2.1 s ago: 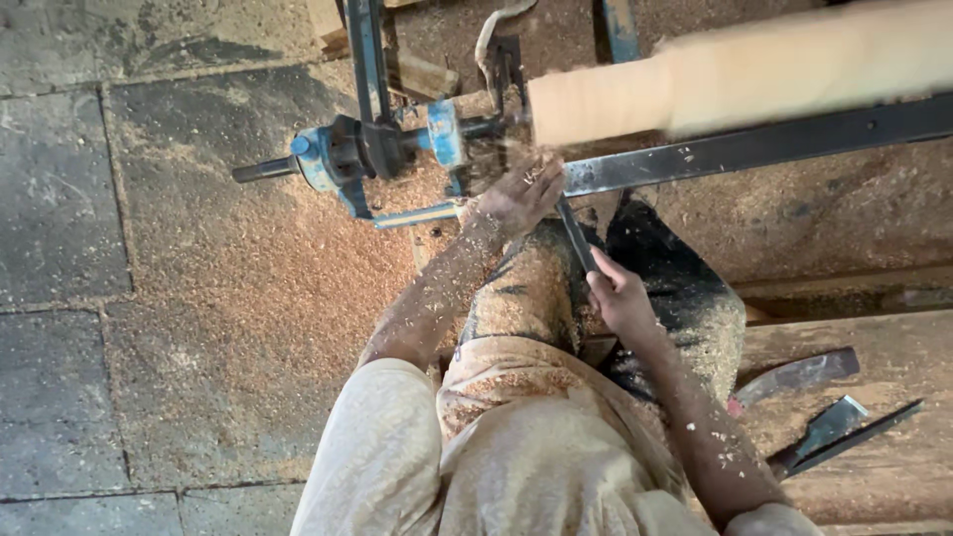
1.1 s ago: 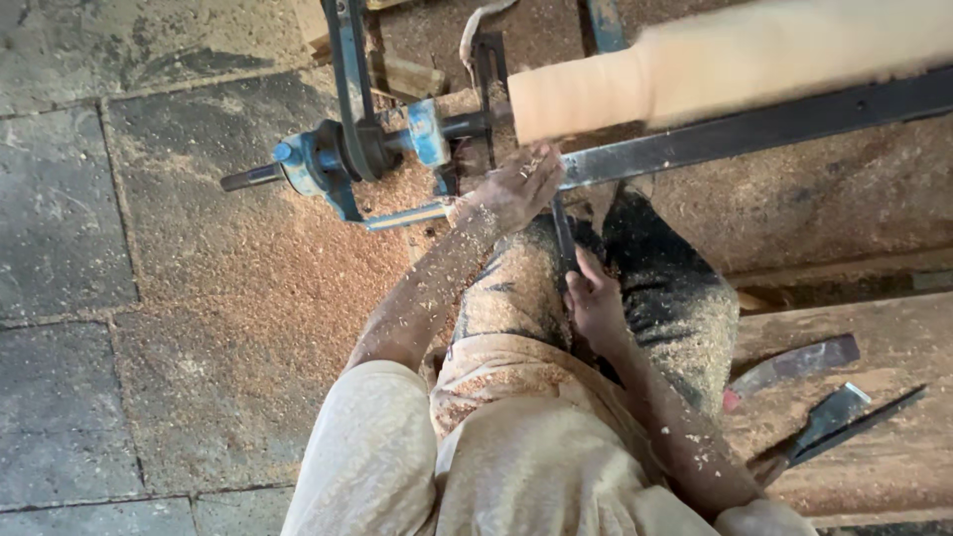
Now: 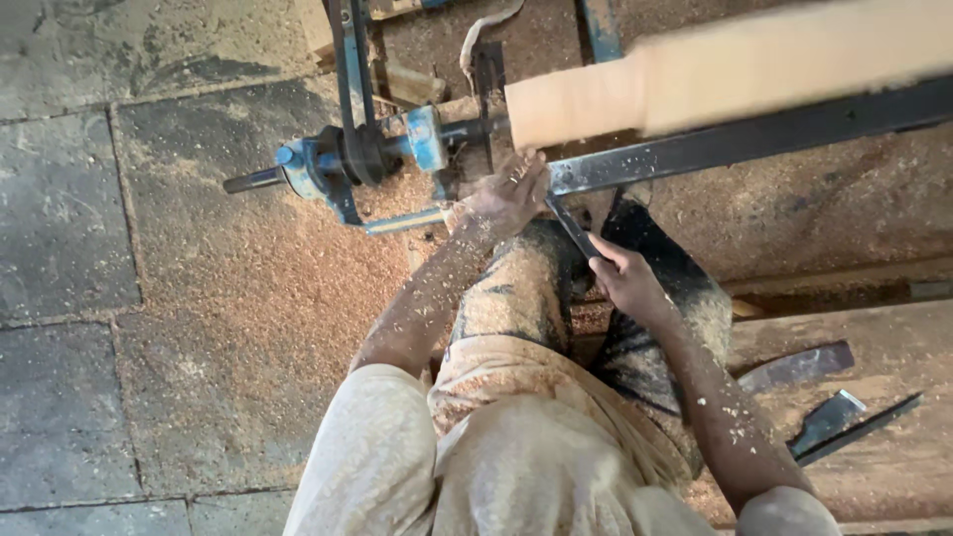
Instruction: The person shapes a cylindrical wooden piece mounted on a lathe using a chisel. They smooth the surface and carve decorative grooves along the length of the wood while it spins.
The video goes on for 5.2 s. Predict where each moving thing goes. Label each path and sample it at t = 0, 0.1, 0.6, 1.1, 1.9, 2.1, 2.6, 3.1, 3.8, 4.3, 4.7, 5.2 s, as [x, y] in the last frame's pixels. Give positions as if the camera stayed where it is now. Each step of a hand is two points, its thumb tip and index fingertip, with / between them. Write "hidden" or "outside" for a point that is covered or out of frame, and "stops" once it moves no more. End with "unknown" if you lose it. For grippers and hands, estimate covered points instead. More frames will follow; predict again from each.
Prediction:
long dark steel turning chisel: [575, 232] [577, 234] [561, 242] [576, 242] [592, 234] [581, 242] [576, 240] [597, 237] [586, 238] [594, 238] [613, 231] [605, 235]
left hand: [539, 172]/[546, 160] [542, 173]/[547, 160] [552, 177]/[584, 161] [549, 193]/[567, 163] [553, 189]/[576, 159] [562, 191]/[577, 160] [558, 195]/[586, 165] [564, 190]/[568, 165] [568, 190]/[592, 163] [586, 184]/[600, 158] [572, 181]/[586, 161] [589, 185]/[611, 157]
right hand: [592, 264]/[588, 234] [595, 265]/[592, 236] [556, 279]/[561, 253] [583, 276]/[581, 248] [604, 269]/[601, 242] [584, 272]/[583, 248] [571, 274]/[578, 246] [614, 271]/[611, 238] [587, 276]/[590, 250] [592, 277]/[598, 247] [633, 263]/[628, 231] [608, 272]/[606, 247]

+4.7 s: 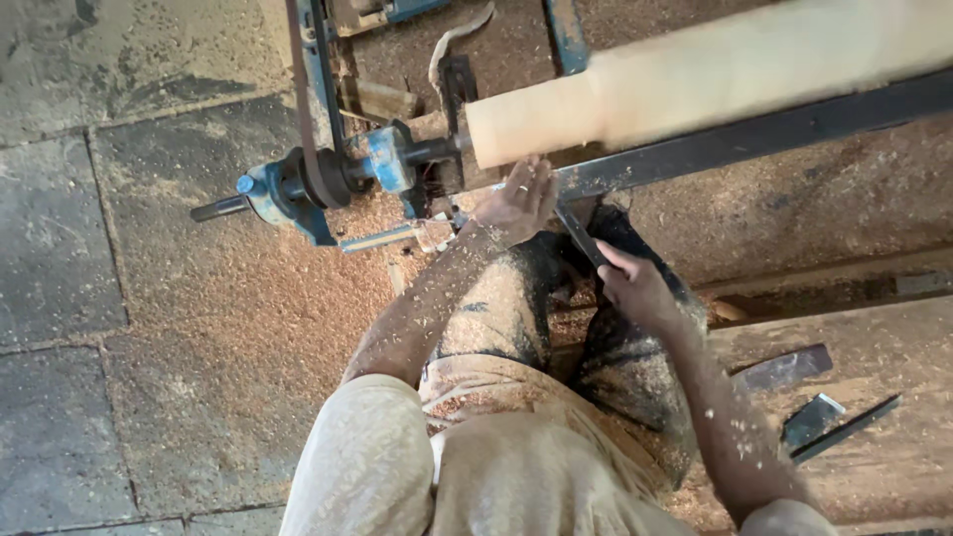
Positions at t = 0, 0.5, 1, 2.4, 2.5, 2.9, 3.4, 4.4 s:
long dark steel turning chisel: [582, 240] [576, 244] [568, 242] [583, 241] [584, 240] [618, 250] [610, 232] [603, 253]
left hand: [540, 191]/[552, 171] [558, 194]/[577, 167] [561, 190]/[587, 170] [577, 186]/[597, 165] [571, 185]/[601, 162] [561, 274]/[583, 238] [599, 267]/[604, 273] [554, 171]/[593, 165]
right hand: [603, 272]/[598, 239] [580, 281]/[578, 256] [559, 279]/[572, 250] [579, 277]/[583, 251] [579, 277]/[583, 250] [604, 287]/[615, 258] [607, 308]/[616, 272] [604, 294]/[609, 262]

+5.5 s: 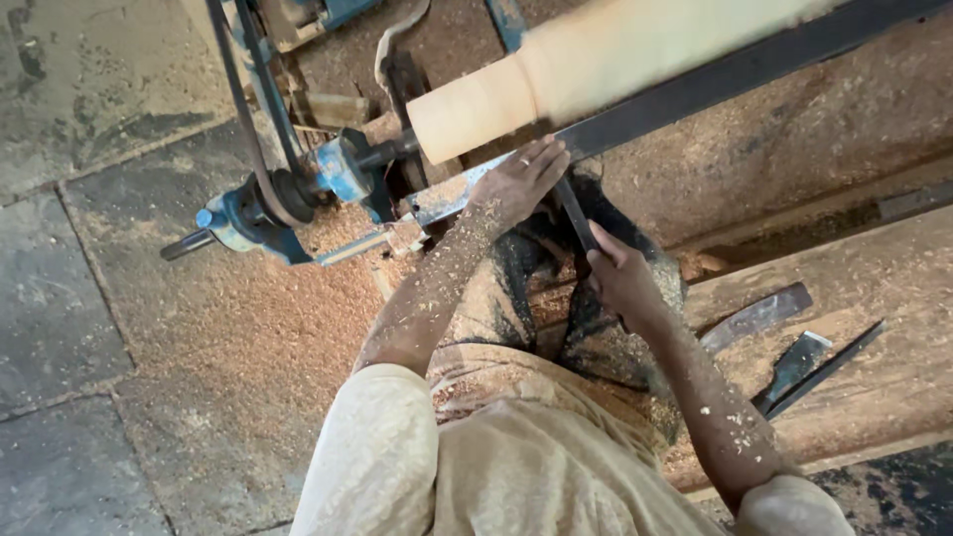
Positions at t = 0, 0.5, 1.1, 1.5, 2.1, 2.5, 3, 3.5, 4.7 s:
left hand: [541, 184]/[564, 154] [530, 161]/[554, 138] [534, 171]/[569, 145] [550, 164]/[577, 133] [544, 164]/[577, 140] [539, 172]/[553, 143] [543, 178]/[563, 146] [547, 177]/[565, 148] [549, 167]/[567, 137]
right hand: [589, 257]/[587, 222] [575, 256]/[577, 223] [573, 259]/[580, 225] [578, 253]/[583, 220] [604, 242]/[601, 211] [576, 252]/[573, 222] [574, 252]/[577, 222] [607, 250]/[603, 223] [575, 251]/[573, 218]

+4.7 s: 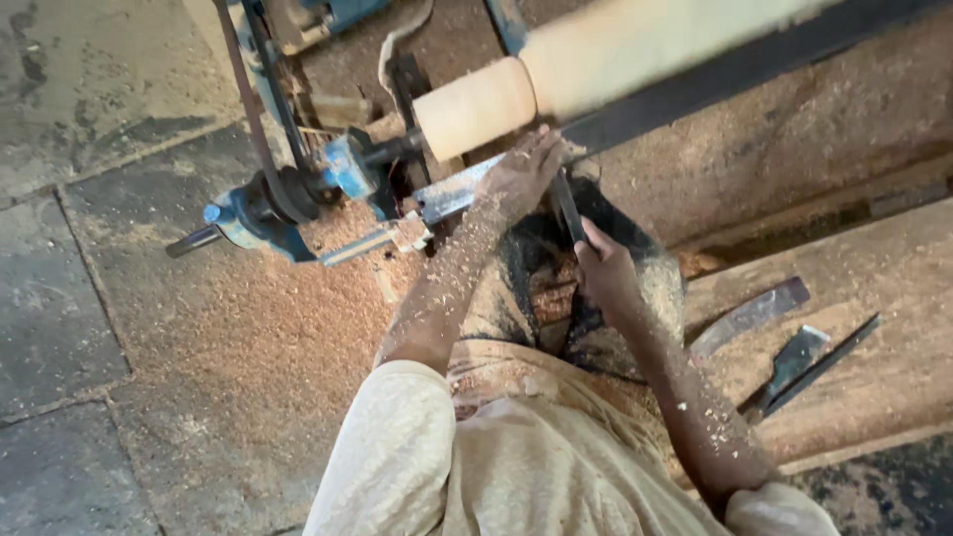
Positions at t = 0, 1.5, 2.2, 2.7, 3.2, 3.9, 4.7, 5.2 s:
long dark steel turning chisel: [569, 210] [456, 288] [402, 319] [599, 201] [667, 237] [735, 274] [735, 251] [743, 241]
left hand: [548, 165]/[565, 136] [462, 284]/[465, 283] [391, 286]/[394, 311] [616, 221]/[609, 226] unknown
right hand: [575, 245]/[572, 214] [790, 319]/[802, 307] unknown

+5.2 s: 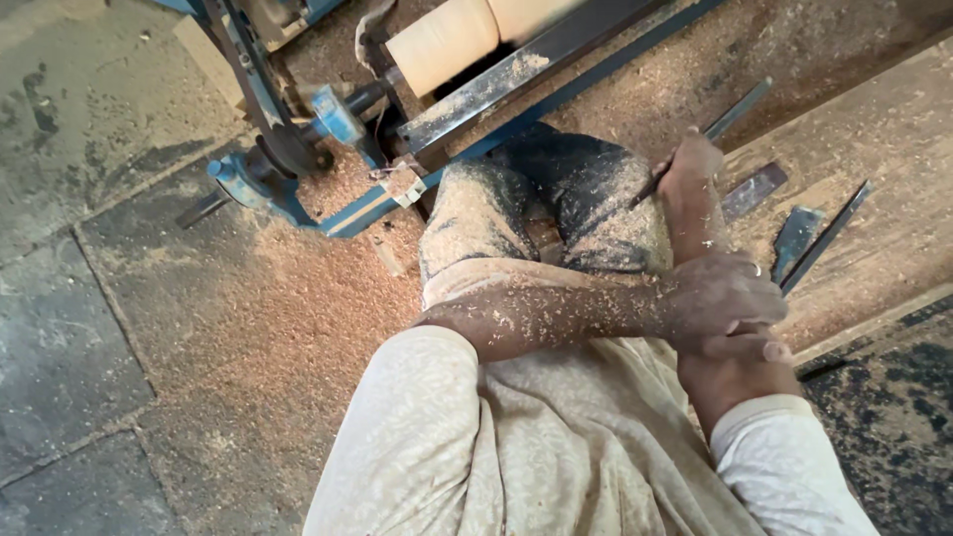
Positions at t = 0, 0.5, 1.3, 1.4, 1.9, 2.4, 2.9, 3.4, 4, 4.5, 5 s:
long dark steel turning chisel: [704, 138] [608, 168] [487, 181] [487, 178] [492, 168] [491, 169] [491, 172] [490, 168] [492, 165] [492, 157] [488, 174]
left hand: [768, 360]/[767, 323] [535, 176]/[519, 140] [449, 152]/[461, 123] [451, 152]/[458, 120] [450, 149]/[454, 113] [446, 140]/[451, 101] [453, 152]/[455, 115] [451, 127]/[449, 100] [454, 135]/[451, 111] [449, 131]/[444, 107] [447, 143]/[454, 113]
right hand: [696, 115]/[684, 132] [602, 184]/[595, 186] [503, 212]/[504, 189] [504, 209]/[504, 186] [507, 193]/[502, 172] [502, 192]/[497, 168] [509, 202]/[506, 178] [506, 193]/[502, 169] [506, 189]/[500, 167] [510, 178]/[504, 155] [503, 203]/[501, 181]

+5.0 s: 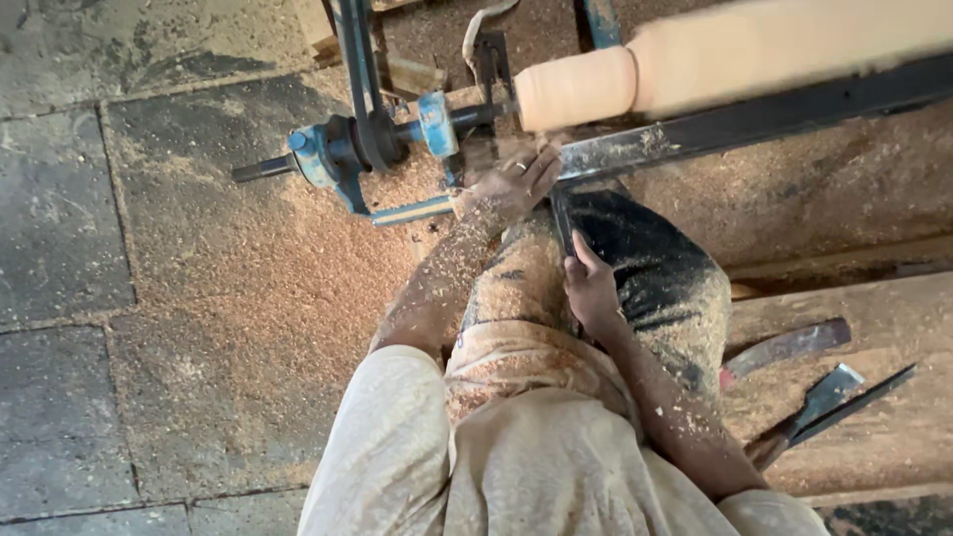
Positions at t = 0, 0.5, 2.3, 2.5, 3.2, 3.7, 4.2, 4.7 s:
left hand: [534, 182]/[554, 157] [534, 184]/[551, 156] [539, 180]/[564, 155] [538, 185]/[562, 159] [539, 180]/[562, 157] [540, 182]/[557, 152] [543, 174]/[553, 152] [547, 198]/[563, 172]
right hand: [566, 260]/[571, 234] [572, 252]/[571, 224] [568, 260]/[574, 235] [572, 264]/[576, 237] [578, 258]/[578, 230] [577, 252]/[577, 224] [583, 247]/[580, 219] [579, 270]/[582, 244]

